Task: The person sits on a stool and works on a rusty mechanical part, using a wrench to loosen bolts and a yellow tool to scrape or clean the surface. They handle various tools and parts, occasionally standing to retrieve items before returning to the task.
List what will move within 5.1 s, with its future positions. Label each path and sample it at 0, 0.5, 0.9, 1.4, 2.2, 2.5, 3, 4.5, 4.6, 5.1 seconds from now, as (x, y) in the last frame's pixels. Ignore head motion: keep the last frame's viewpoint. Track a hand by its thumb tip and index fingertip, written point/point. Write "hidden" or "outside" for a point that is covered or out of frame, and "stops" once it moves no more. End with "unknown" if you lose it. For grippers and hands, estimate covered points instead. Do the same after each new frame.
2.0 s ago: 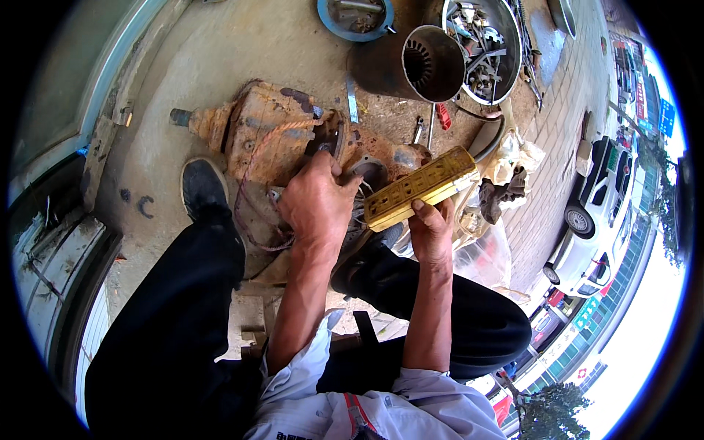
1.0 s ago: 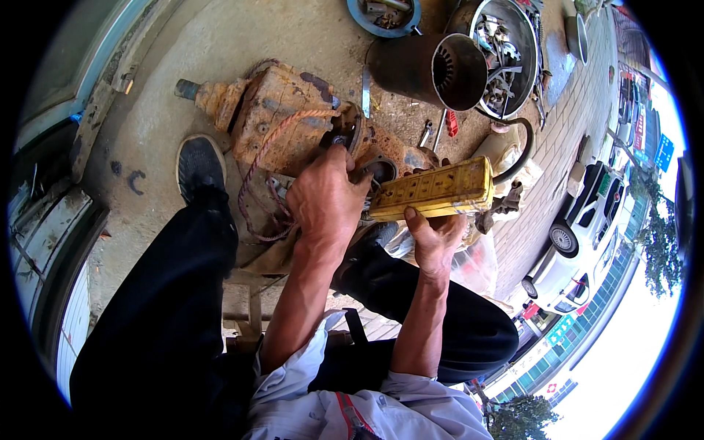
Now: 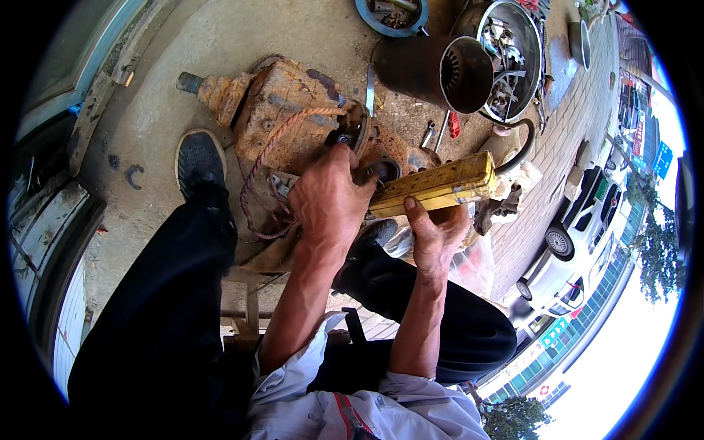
reddish twisted rope: (257, 157) (257, 157) (257, 157) (257, 157) (257, 157) (257, 157) (257, 157) (299, 114) stops
left hand: (371, 176)/(348, 168) (368, 167)/(349, 163) (356, 163)/(343, 166) (358, 167)/(345, 166) (358, 168)/(345, 166) (358, 167)/(346, 167) (356, 165)/(344, 168) (321, 128)/(322, 138) (320, 128)/(321, 137) (297, 118)/(308, 135)
right hand: (408, 200)/(432, 178) (409, 190)/(437, 171) (411, 186)/(437, 170) (409, 186)/(436, 169) (410, 184)/(438, 168) (410, 186)/(438, 169) (409, 184)/(437, 168) (409, 183)/(435, 167) (409, 183)/(435, 167) (403, 184)/(435, 160)

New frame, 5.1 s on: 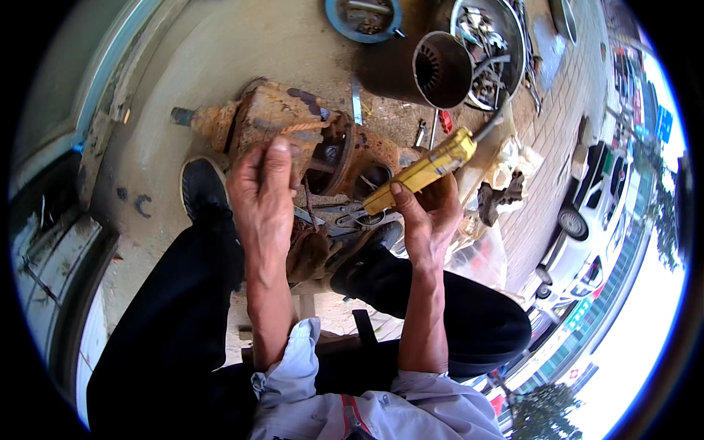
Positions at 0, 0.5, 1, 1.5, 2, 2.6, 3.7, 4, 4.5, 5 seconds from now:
yellow power strip: (422, 172) (411, 150) (407, 144) (409, 144) (408, 144) (409, 144) (410, 146) stops
reddish twisted rope: (288, 130) (240, 176) stops
right hand: (394, 186)/(426, 158) (389, 172)/(423, 147) (384, 166)/(412, 148) (387, 165)/(413, 148) (386, 163)/(412, 146) (387, 162)/(413, 146) (387, 165)/(413, 147) stops

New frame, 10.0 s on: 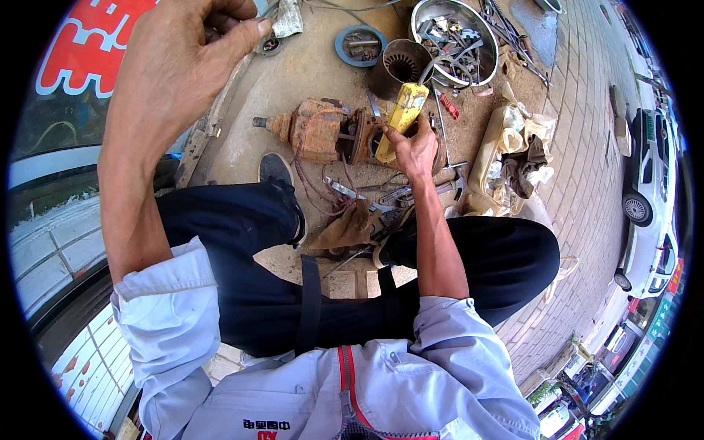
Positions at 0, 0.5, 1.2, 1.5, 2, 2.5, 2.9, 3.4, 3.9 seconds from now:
yellow power strip: (404, 117) (404, 117) (403, 117) (413, 120) (499, 136) (505, 174) (462, 178) stops
left hand: (263, 37)/(246, 19) (265, 36)/(246, 19) (263, 38)/(246, 19) (265, 37)/(249, 19) (279, 35)/(262, 20) (249, 53)/(236, 45) (233, 68)/(226, 55) (257, 68)/(247, 54) (270, 93)/(261, 74)
right hand: (388, 130)/(407, 121) (388, 130)/(407, 121) (388, 129)/(406, 121) (402, 131)/(422, 119) (489, 143)/(499, 128) (492, 184)/(498, 171) (450, 195)/(464, 187) (470, 175)/(482, 170) (551, 144)/(556, 121)

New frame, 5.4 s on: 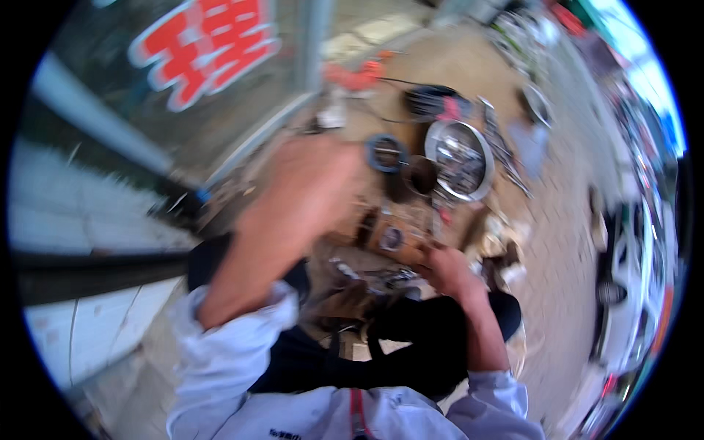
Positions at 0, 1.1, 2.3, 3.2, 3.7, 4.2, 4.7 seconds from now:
rusty pump motor: (380, 233) (380, 233) (385, 241) (354, 234) (359, 235) (359, 245) (363, 255)
reddish twisted rope: (326, 236) (326, 236) (326, 236) (326, 236) (326, 236) (326, 236) (376, 251)
left hand: (351, 186)/(347, 171) (365, 205)/(362, 184) (386, 242)/(386, 227) (285, 206)/(290, 195) (281, 189)/(286, 202) (280, 189)/(284, 197) (273, 214)/(271, 224)
right hand: (424, 270)/(428, 255) (488, 266)/(496, 255) (488, 267)/(495, 258) (490, 265)/(496, 257) (346, 278)/(354, 264) (308, 256)/(310, 253) (344, 262)/(344, 279)

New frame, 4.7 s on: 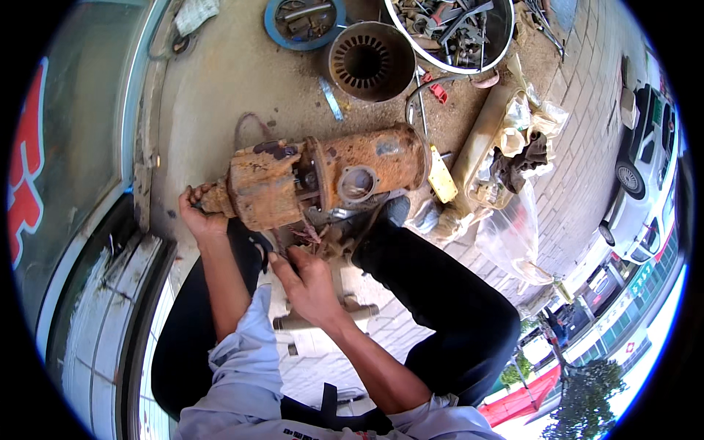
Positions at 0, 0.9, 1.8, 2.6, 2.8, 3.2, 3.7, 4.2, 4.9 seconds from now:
rusty pump motor: (318, 176) (331, 254) (362, 274) (363, 284) stops
reddish twisted rope: (309, 234) outside (435, 434) outside outside (380, 424) (354, 438) outside (366, 435)
left hand: (186, 186)/(190, 200) (278, 333)/(279, 356) (410, 361)/(394, 363) outside/(266, 439) outside/(337, 426) (338, 397)/(356, 378) (317, 407)/(315, 396) (287, 405)/(298, 400) (329, 414)/(332, 399)
right hand: (272, 261)/(283, 272) (376, 407)/(400, 413) (441, 377)/(444, 379) (385, 374)/(369, 380) (363, 390)/(349, 394) (382, 403)/(372, 398) (408, 380)/(375, 373) (382, 398)/(362, 402) (352, 413)/(340, 401)

